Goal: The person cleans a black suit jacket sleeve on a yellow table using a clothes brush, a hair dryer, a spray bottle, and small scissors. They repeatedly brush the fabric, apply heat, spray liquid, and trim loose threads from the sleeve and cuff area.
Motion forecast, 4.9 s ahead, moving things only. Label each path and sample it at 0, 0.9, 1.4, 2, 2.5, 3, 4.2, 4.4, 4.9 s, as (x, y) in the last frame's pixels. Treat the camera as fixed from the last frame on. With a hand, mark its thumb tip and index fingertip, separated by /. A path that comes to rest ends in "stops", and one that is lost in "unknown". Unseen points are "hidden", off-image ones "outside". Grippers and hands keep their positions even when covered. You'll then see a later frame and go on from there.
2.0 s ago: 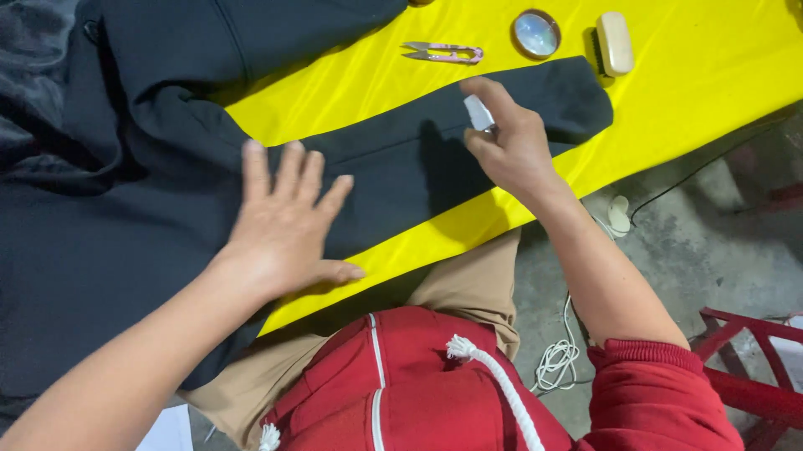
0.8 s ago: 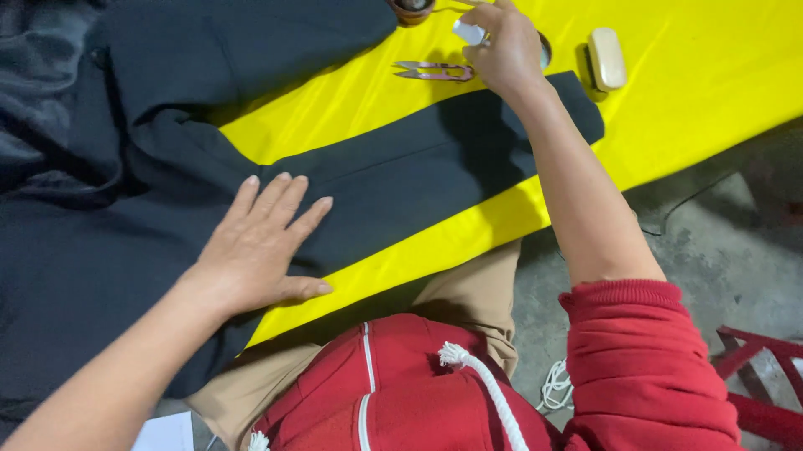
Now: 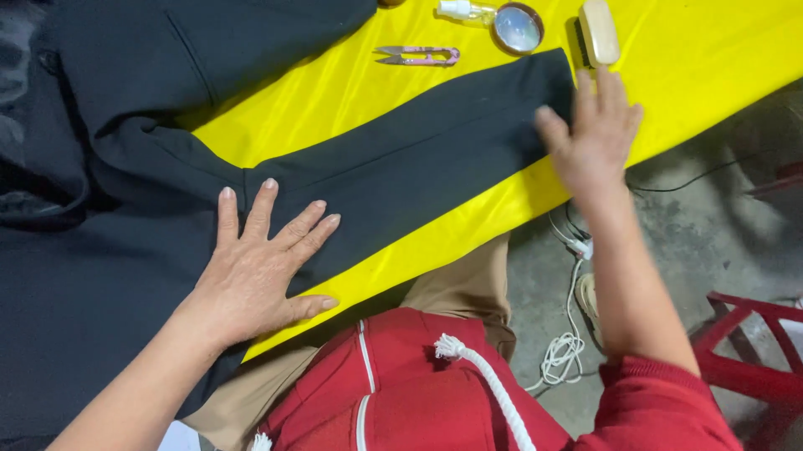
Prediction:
black suit jacket: (198, 190) (183, 195) (189, 187) (185, 188) (184, 186) (174, 189) (188, 189) (198, 187) (198, 189)
wooden-handled dauber brush: hidden hidden hidden hidden outside outside (499, 48) (509, 62) (493, 91)
left hand: (337, 299)/(337, 216) (292, 308)/(286, 222) (296, 306)/(286, 225) (297, 306)/(287, 227) (295, 283)/(284, 205) (280, 228)/(226, 162) (281, 234)/(224, 172) stops
right hand: (536, 114)/(563, 83) (326, 239)/(306, 187) (483, 128)/(480, 99) (478, 119)/(482, 91) (457, 140)/(456, 96) (439, 63)/(431, 33) unknown

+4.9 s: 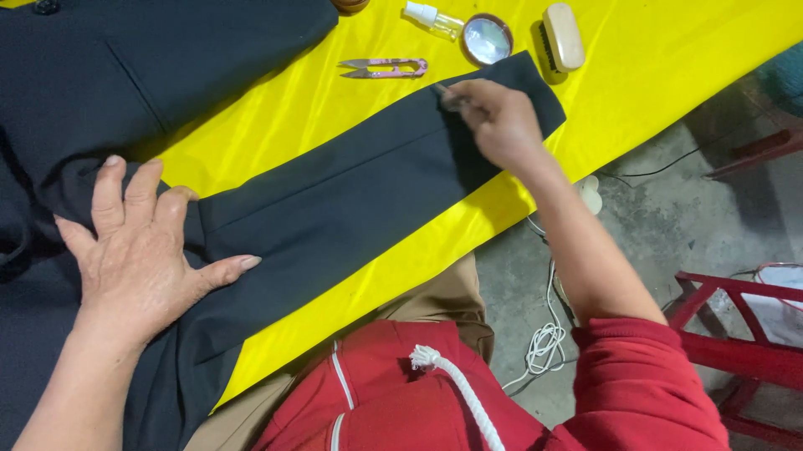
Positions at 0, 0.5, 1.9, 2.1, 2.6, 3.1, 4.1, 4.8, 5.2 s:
black suit jacket: (157, 223) (161, 219) (145, 233) (146, 225) (133, 228) (147, 224) (113, 254) (127, 222) (126, 231)
pink thread snips: (385, 68) (385, 68) (385, 68) (385, 68) (385, 68) (385, 68) (270, 215) (454, 93) (472, 92)
wooden-handled dauber brush: (462, 103) (437, 178) (519, 136) (444, 173) outside outside stops
left hand: (253, 263)/(186, 205) (245, 265)/(182, 207) (255, 261)/(187, 196) (255, 262)/(189, 196) (255, 264)/(194, 197) (228, 225)/(191, 210) (193, 202)/(198, 207) (181, 196)/(149, 199) (235, 121)/(195, 60)
right hand: (474, 115)/(443, 102) (424, 169)/(391, 155) (497, 124)/(463, 98) (450, 157)/(396, 144) outside (441, 17)/(441, 21) (272, 224)/(249, 199) (434, 96)/(439, 88) (467, 88)/(471, 85)

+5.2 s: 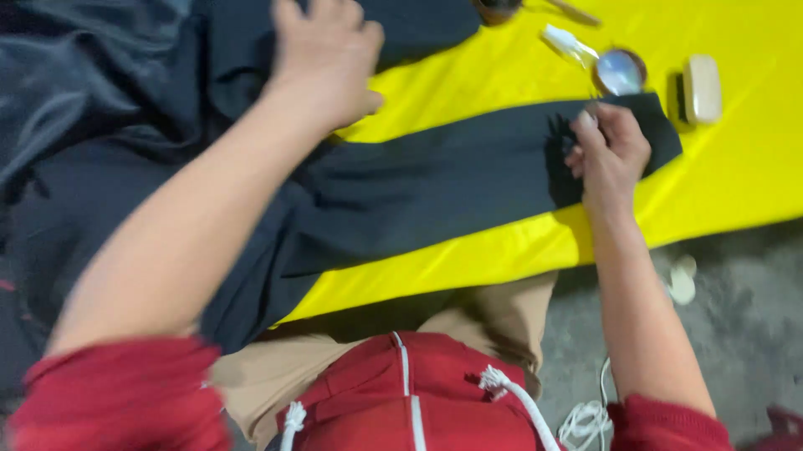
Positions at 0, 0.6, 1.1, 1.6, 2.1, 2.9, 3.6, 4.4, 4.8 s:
black suit jacket: (263, 157) (248, 171) (245, 192) (242, 188) (230, 181) (229, 184) (227, 197) (234, 187) (244, 187)
pink thread snips: (587, 120) (591, 124) (590, 121) (579, 108) (485, 143) (509, 57) stops
left hand: (371, 95)/(360, 39) outside (215, 138)/(180, 96) (325, 181)/(289, 157) (330, 194)/(279, 156) (313, 184)/(289, 146) (305, 174)/(301, 160) (300, 183)/(295, 188) (354, 189)/(368, 152)
right hand: (582, 116)/(587, 114) (584, 118)/(584, 114) (579, 118)/(582, 118) (564, 105)/(570, 113) (493, 148)/(493, 128) (360, 208)/(354, 151) (507, 161)/(523, 112) (529, 149)/(570, 111) (532, 151)/(553, 113)

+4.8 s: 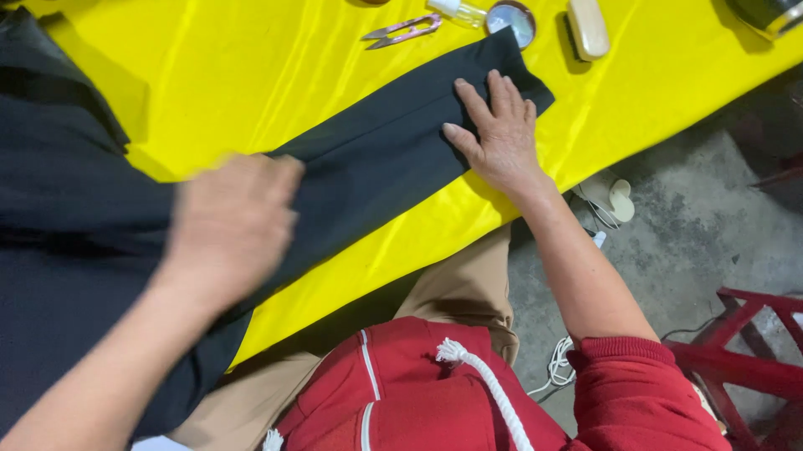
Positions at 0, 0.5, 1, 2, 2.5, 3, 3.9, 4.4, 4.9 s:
small clear spray bottle: (457, 11) (457, 11) (457, 11) (320, 153) (373, 106) (392, 143) outside (459, 12) (459, 12)
left hand: (278, 209)/(281, 167) (361, 286)/(338, 200) (359, 295)/(338, 209) (365, 284)/(343, 201) (362, 286)/(340, 199) (364, 285)/(345, 200) (358, 264)/(352, 192) (355, 266)/(349, 204) (323, 295)/(312, 213)
right hand: (447, 125)/(458, 82) (383, 131)/(394, 120) (346, 189)/(343, 158) (322, 174)/(287, 145) (366, 139)/(335, 95) (388, 156)/(360, 121) (447, 17)/outside (352, 191)/(348, 140) (361, 190)/(367, 136)

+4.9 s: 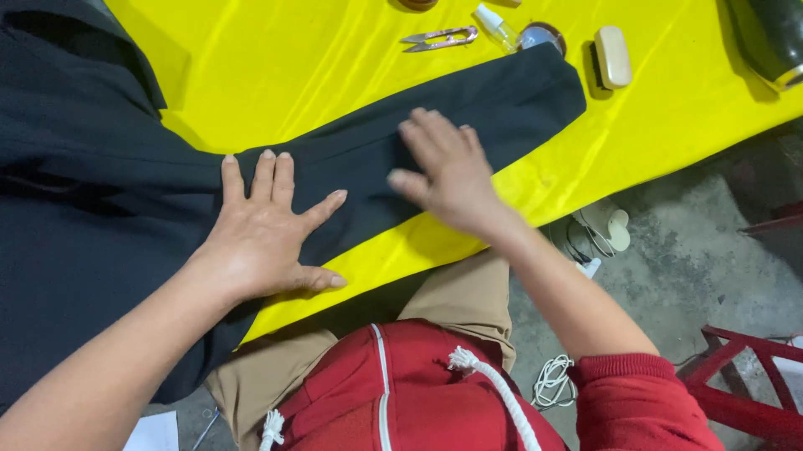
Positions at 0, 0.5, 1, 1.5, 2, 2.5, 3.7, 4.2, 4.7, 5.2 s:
black suit jacket: (194, 203) (187, 207) (188, 198) (171, 217) (183, 213) (179, 210) (182, 196) (177, 206) (176, 209) (168, 216)
left hand: (340, 281)/(337, 199) (290, 204)/(263, 138) (297, 216)/(242, 144) (238, 178)/(217, 174) (250, 192)/(269, 174) (274, 190)/(268, 169) (344, 260)/(360, 199) (326, 247)/(351, 210) (340, 255)/(358, 208) (352, 324)/(344, 257)
right hand: (389, 183)/(399, 132) (339, 209)/(324, 162) (355, 202)/(351, 148) (514, 91)/(523, 77) (488, 108)/(494, 79) (498, 99)/(506, 69) (522, 50)/(520, 54) (461, 107)/(470, 58) (490, 97)/(506, 67) (495, 97)/(511, 71)

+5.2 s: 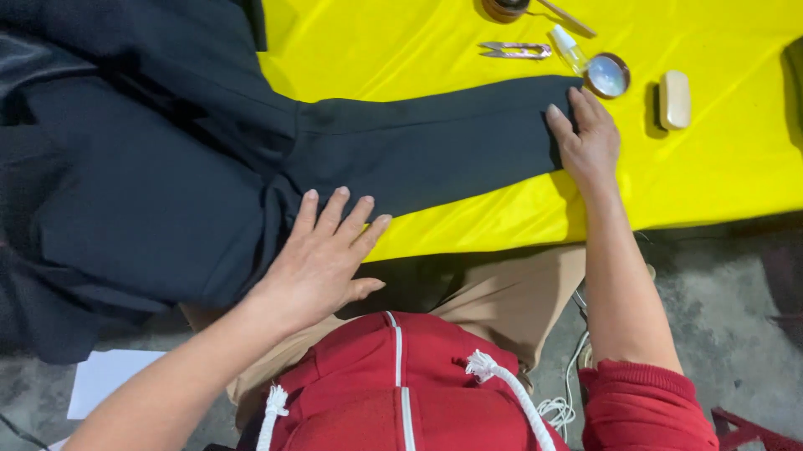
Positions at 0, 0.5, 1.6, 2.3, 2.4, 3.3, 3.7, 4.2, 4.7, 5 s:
black suit jacket: (245, 140) (255, 142) (235, 131) (236, 147) (234, 148) (240, 152) (232, 150) (225, 145) (234, 142) (256, 136)
pink thread snips: (517, 50) (517, 50) (516, 56) (341, 119) (336, 120) (376, 84) (397, 72) (566, 61) (568, 78) (566, 71)
left hand: (377, 283)/(386, 216) (356, 162)/(355, 136) (336, 139)/(309, 93) (290, 96)/(300, 83) (292, 95)/(300, 82) (289, 79)/(306, 61) (303, 124)/(309, 75) (319, 134)/(314, 93) (327, 114)/(311, 106) (436, 113)/(407, 107)
right hand: (553, 109)/(571, 90) (547, 108)/(576, 79) (522, 62)/(517, 42) (352, 124)/(337, 94) (337, 126)/(327, 97) (366, 76)/(357, 84) (396, 78)/(400, 87) (559, 66)/(552, 66) (565, 70)/(566, 78) (562, 65)/(551, 68)

